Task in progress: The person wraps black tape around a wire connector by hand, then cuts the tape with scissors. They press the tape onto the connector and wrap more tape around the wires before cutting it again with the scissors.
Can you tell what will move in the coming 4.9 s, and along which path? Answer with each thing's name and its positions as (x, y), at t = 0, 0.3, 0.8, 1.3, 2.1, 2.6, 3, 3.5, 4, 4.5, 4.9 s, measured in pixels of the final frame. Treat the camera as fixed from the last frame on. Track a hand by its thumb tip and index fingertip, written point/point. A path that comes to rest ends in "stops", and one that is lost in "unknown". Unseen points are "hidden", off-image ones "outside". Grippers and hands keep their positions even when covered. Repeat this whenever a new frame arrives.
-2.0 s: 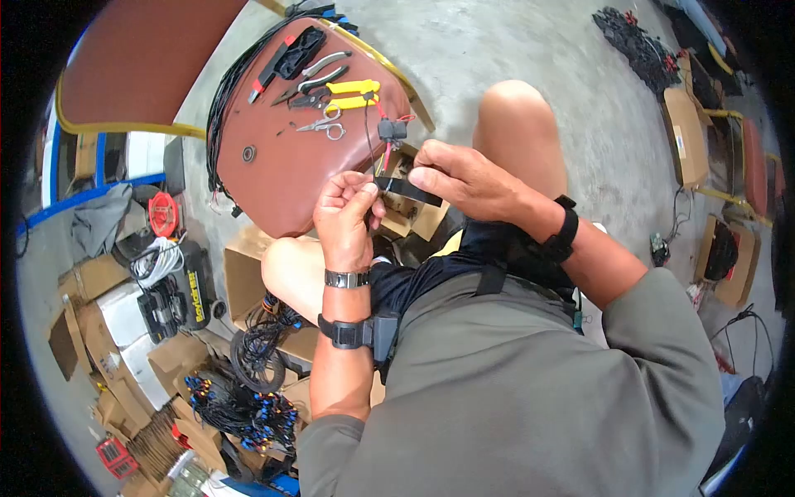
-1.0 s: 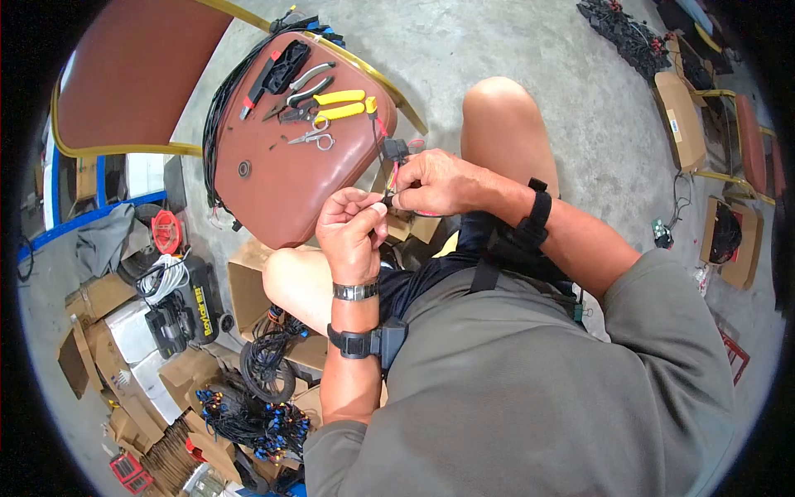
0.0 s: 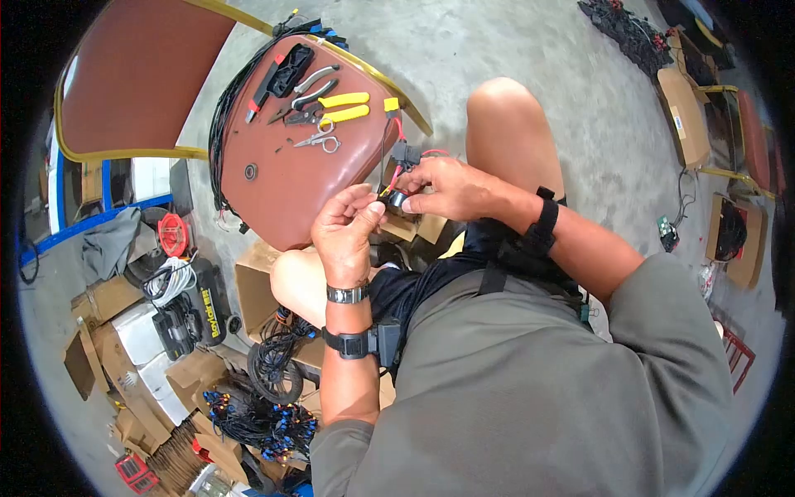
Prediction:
black electrical tape roll: (396, 199) (391, 194) (372, 179) (372, 172) (393, 179) (377, 163) (370, 170) (390, 186) (416, 203) (430, 222) (428, 212)
wire harness with black block and yellow connector: (405, 157) (406, 157) (421, 157) (416, 156) (435, 186) (433, 176) (414, 197) (395, 135) (406, 156) (417, 163) (415, 163)
left hand: (378, 203)/(367, 186) (378, 204)/(373, 192) (391, 205)/(374, 195) (394, 210)/(381, 185) (417, 214)/(412, 191) (405, 213)/(400, 209) (407, 207)/(400, 208) (393, 206)/(385, 192) (384, 211)/(379, 185) (398, 204)/(390, 185) (399, 207)/(393, 182)
right hand: (410, 209)/(399, 193) (409, 205)/(404, 195) (406, 196)/(403, 183) (408, 191)/(393, 180) (390, 164)/(398, 153) (376, 159)/(374, 150) (375, 170)/(360, 152) (422, 206)/(378, 160) (442, 224)/(412, 181) (422, 210)/(417, 196) (411, 207)/(407, 210)

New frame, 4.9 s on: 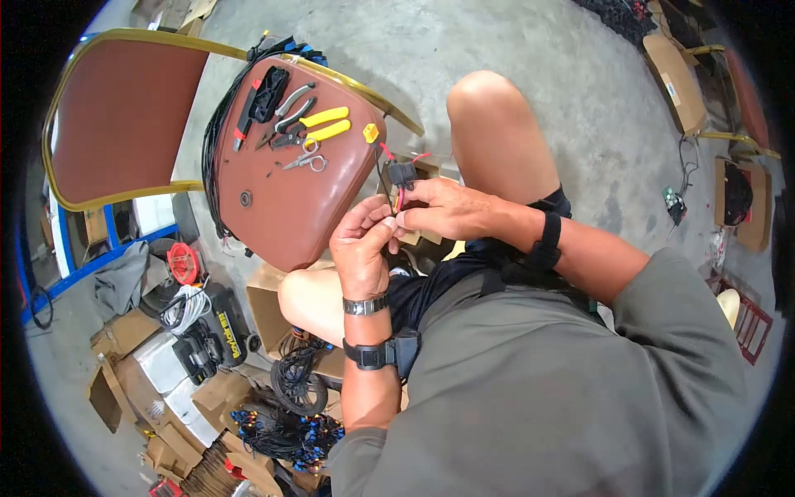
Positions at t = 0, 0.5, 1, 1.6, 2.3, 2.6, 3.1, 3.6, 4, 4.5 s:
black electrical tape roll: (419, 223) (416, 211) (414, 200) (405, 197) (304, 223) (333, 210) (378, 207) (368, 212) (361, 216) (346, 204)
wire harness with black block and yellow connector: (400, 174) (403, 178) (407, 163) (394, 163) (299, 185) (323, 185) (397, 190) (397, 213) (399, 216) (387, 211)
left hand: (390, 220)/(381, 196) (388, 222)/(374, 198) (380, 213)/(374, 192) (375, 214)/(378, 206) (310, 245)/(304, 239) (329, 233)/(322, 234) (382, 223)/(373, 218) (385, 228)/(379, 228) (386, 234)/(383, 232) (383, 237)/(377, 239)
right hand: (399, 220)/(398, 222) (407, 223)/(404, 218) (402, 208)/(399, 203) (395, 213)/(396, 203) (314, 227)/(305, 224) (336, 231)/(333, 224) (372, 170)/(360, 160) (369, 210)/(378, 205) (371, 214)/(357, 215) (350, 206)/(331, 190)

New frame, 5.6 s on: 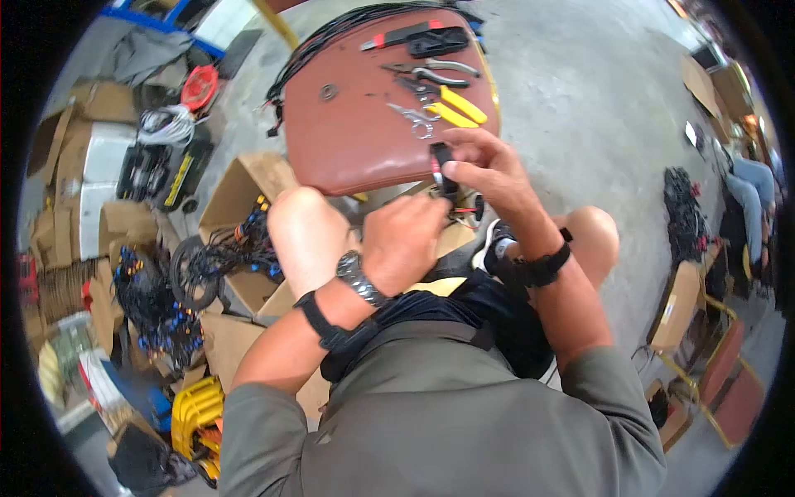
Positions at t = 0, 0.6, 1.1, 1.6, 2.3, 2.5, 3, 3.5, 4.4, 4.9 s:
black electrical tape roll: (441, 162) (441, 153) (448, 149) (456, 160) (448, 175) (437, 194) (444, 207) (449, 207) (441, 198) (438, 193)
wire harness with black block and yellow connector: (470, 209) (470, 208) (445, 197) (447, 139) (435, 130) (443, 136) (450, 150) (450, 150) (476, 226) (468, 224)
left hand: (440, 223)/(443, 209) (438, 212)/(427, 211) (435, 201)/(426, 204) (416, 179)/(419, 188) (400, 153)/(397, 141) (409, 158)/(405, 146) (420, 171)/(416, 150) (419, 173)/(411, 153) (446, 226)/(461, 219) (444, 222)/(453, 208)
right hand: (447, 169)/(443, 141) (449, 173)/(439, 138) (454, 171)/(442, 133) (460, 187)/(449, 130) (458, 199)/(453, 167) (449, 173)/(439, 183) (440, 182)/(432, 195) (437, 183)/(425, 187) (447, 207)/(453, 201) (440, 205)/(432, 196)

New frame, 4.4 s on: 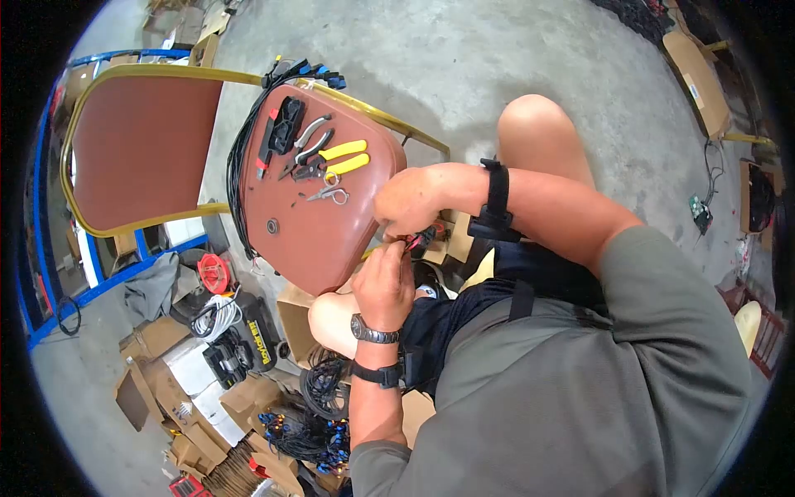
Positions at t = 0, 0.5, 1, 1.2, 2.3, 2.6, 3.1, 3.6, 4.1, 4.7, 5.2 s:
black electrical tape roll: (385, 237) (384, 233) hidden hidden (353, 225) (349, 226) (357, 239) (357, 247) hidden hidden hidden
wire harness with black block and yellow connector: (422, 236) (414, 242) (421, 221) (408, 223) (409, 227) (404, 228) (404, 240) (348, 203) (339, 207) (342, 210) (343, 215)
left hand: (403, 256)/(402, 246) (397, 256)/(388, 245) (383, 263)/(375, 256) (386, 262)/(381, 261) (397, 247)/(399, 255) (398, 248)/(402, 252) (408, 243)/(413, 246) (368, 239)/(371, 236) (362, 240)/(359, 233) (369, 240)/(360, 242) (361, 249)/(354, 246)
right hand: (395, 239)/(401, 225) (391, 242)/(385, 236) (377, 222)/(372, 211) (372, 226)/(362, 211) (366, 230)/(345, 216) (369, 235)/(340, 218) (378, 247)/(345, 229) (379, 249)/(357, 235) (363, 241)/(373, 226) (370, 230)/(370, 225) (368, 237)/(369, 231)

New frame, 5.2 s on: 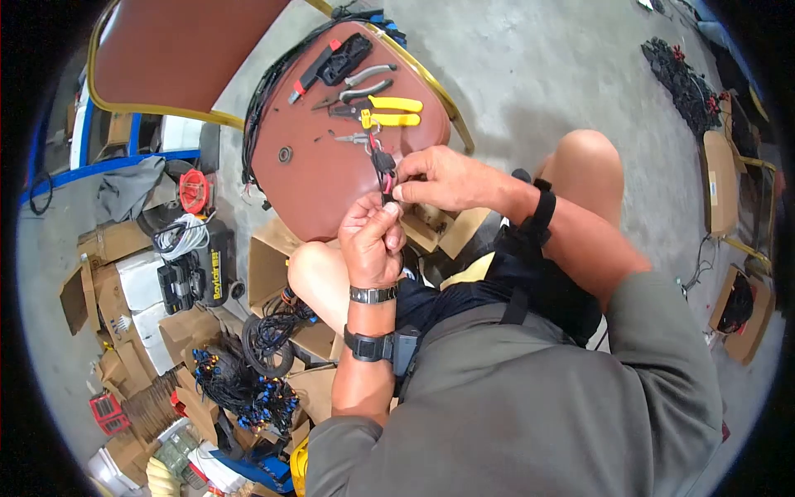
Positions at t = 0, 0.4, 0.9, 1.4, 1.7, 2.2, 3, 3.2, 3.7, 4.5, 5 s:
black electrical tape roll: hidden (402, 179) (402, 179) (396, 182) (391, 184) (420, 197) (441, 242) (434, 235) (430, 236) (428, 254) (443, 239)
wire harness with black block and yellow connector: (383, 163) (373, 156) (394, 146) (389, 151) (376, 158) (452, 218) (484, 273) (487, 272) (475, 248) (422, 188) (436, 193)
left hand: (389, 204)/(383, 198) (379, 193)/(372, 194) (382, 178)/(375, 168) (375, 177)/(363, 167) (364, 188)/(359, 180) (410, 252)/(407, 224) (438, 292)/(430, 284) (443, 288)/(431, 282) (431, 260)/(422, 261) (389, 232)/(383, 197) (415, 230)/(411, 207)
right hand: (401, 194)/(400, 189) (400, 194)/(389, 184) (411, 173)/(388, 146) (412, 174)/(389, 144) (409, 177)/(379, 139) (424, 183)/(398, 176) (456, 219)/(424, 229) (455, 214)/(422, 222) (458, 209)/(424, 215) (461, 268)/(429, 240) (447, 250)/(437, 222)

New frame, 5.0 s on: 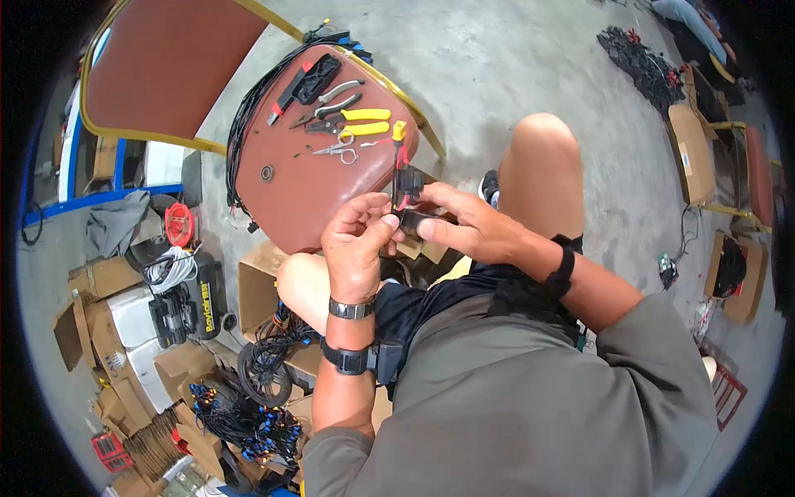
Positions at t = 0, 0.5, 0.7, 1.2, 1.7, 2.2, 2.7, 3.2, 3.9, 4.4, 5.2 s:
black electrical tape roll: (419, 224) (434, 215) (436, 215) (436, 208) (434, 224) (414, 221) (423, 214) (419, 222) (408, 219) (417, 231) (433, 214)
wire harness with black block and yellow connector: (407, 183) (413, 194) (416, 195) (413, 195) (423, 194) (410, 192) (415, 191) (422, 198) (440, 227) (455, 251) (465, 242)
left hand: (392, 218)/(387, 197) (400, 229)/(394, 207) (403, 232)/(395, 208) (401, 229)/(391, 211) (401, 225)/(394, 208) (390, 227)/(386, 209) (402, 226)/(391, 207) (403, 231)/(392, 218) (411, 245)/(407, 229) (424, 262)/(424, 246) (421, 252)/(413, 252)
right hand: (423, 231)/(411, 210) (418, 231)/(412, 224) (423, 232)/(420, 222) (422, 228)/(417, 213) (427, 221)/(403, 167) (422, 234)/(396, 223) (425, 227)/(408, 217) (424, 225)/(407, 200) (430, 231)/(411, 214) (416, 205)/(400, 218) (449, 215)/(413, 202)

